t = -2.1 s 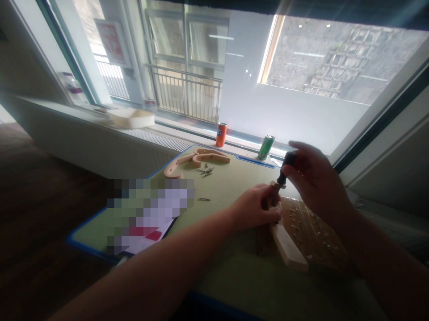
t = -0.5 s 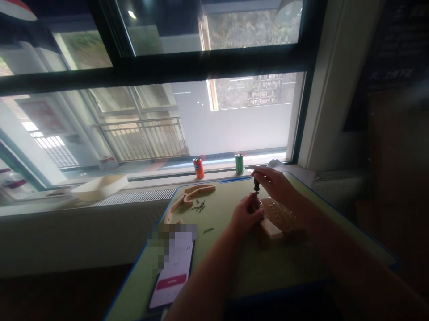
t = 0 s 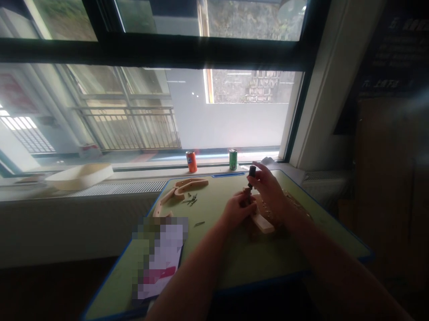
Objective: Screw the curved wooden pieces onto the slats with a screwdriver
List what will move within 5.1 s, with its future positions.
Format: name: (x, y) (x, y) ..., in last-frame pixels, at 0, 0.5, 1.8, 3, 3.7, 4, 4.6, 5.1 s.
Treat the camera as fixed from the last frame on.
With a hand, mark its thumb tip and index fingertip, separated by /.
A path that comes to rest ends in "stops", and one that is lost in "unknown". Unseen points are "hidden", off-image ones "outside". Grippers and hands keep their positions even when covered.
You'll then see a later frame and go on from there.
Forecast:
black-handled screwdriver: (251, 178) (254, 177) (251, 178) (247, 178) (247, 179) (247, 179) (248, 188) (247, 181)
curved wooden piece: (259, 219) (258, 218) (259, 219) (252, 209) stops
left hand: (257, 205)/(256, 200) (257, 203)/(258, 199) (256, 202)/(249, 193) (259, 158)/(244, 167) (255, 169)/(251, 171) (253, 172)/(257, 175) (256, 171)/(259, 166) (247, 176)/(248, 181)
right hand: (250, 179)/(252, 164) (254, 176)/(249, 173) (252, 179)/(249, 169) (247, 184)/(248, 180) (249, 184)/(248, 180) (251, 181)/(247, 173) (248, 183)/(248, 182) (247, 186)/(245, 181)

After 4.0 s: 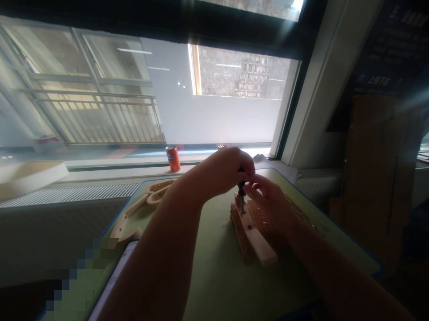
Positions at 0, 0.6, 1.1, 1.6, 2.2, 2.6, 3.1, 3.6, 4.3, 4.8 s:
black-handled screwdriver: (241, 186) (242, 198) (242, 188) (240, 187) (243, 190) (243, 189) (243, 190) (241, 193) (242, 186) (243, 186)
left hand: (250, 178)/(254, 181) (255, 176)/(257, 168) (243, 182)/(243, 189) (249, 176)/(233, 184) (250, 177)/(236, 183) (250, 177)/(236, 185) (245, 177)/(240, 182) (253, 172)/(237, 173) (238, 169)/(237, 171) (240, 203)/(247, 195)
right hand: (247, 188)/(241, 177) (243, 192)/(242, 189) (241, 195)/(238, 188) (240, 195)/(237, 189) (246, 194)/(238, 191) (246, 196)/(238, 195) (249, 192)/(241, 184) (244, 191)/(240, 186) stops

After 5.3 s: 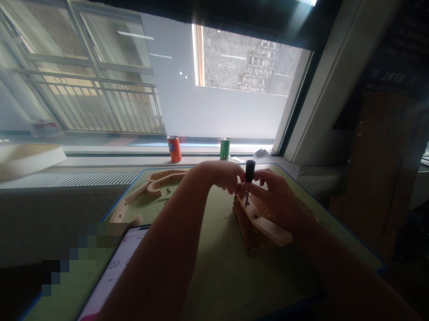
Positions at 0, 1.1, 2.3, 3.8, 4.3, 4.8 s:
left hand: (240, 193)/(244, 190) (242, 196)/(251, 188) (268, 156)/(244, 159) (253, 168)/(247, 172) (264, 165)/(250, 161) (260, 165)/(248, 162)

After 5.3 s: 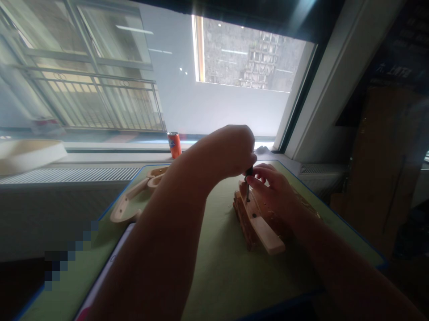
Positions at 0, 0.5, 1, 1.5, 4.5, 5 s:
black-handled screwdriver: (249, 174) (250, 173) (247, 174) (247, 173) (249, 186) (250, 182)
right hand: (250, 179)/(246, 176) (248, 180)/(246, 177) (245, 183)/(249, 179) (248, 181)/(246, 178) (247, 188)/(244, 184) (245, 188)/(256, 185)

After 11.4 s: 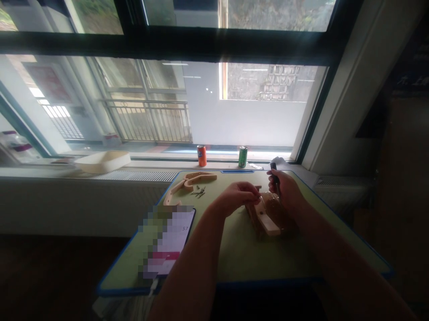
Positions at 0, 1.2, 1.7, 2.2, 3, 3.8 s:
black-handled screwdriver: (276, 178) (278, 213) (274, 188) (270, 196) (267, 202) (267, 186)
metal screw: (259, 196) hidden hidden (261, 211) hidden hidden
left hand: (259, 197)/(259, 194) (255, 196)/(258, 187) (257, 197)/(259, 191) (256, 197)/(251, 201) (261, 215)/(263, 209) (261, 213)/(260, 211)
right hand: (272, 171)/(269, 174) (285, 231)/(266, 220) (266, 200)/(264, 199) (264, 204)/(267, 206) (263, 214)/(262, 212) (267, 194)/(260, 192)

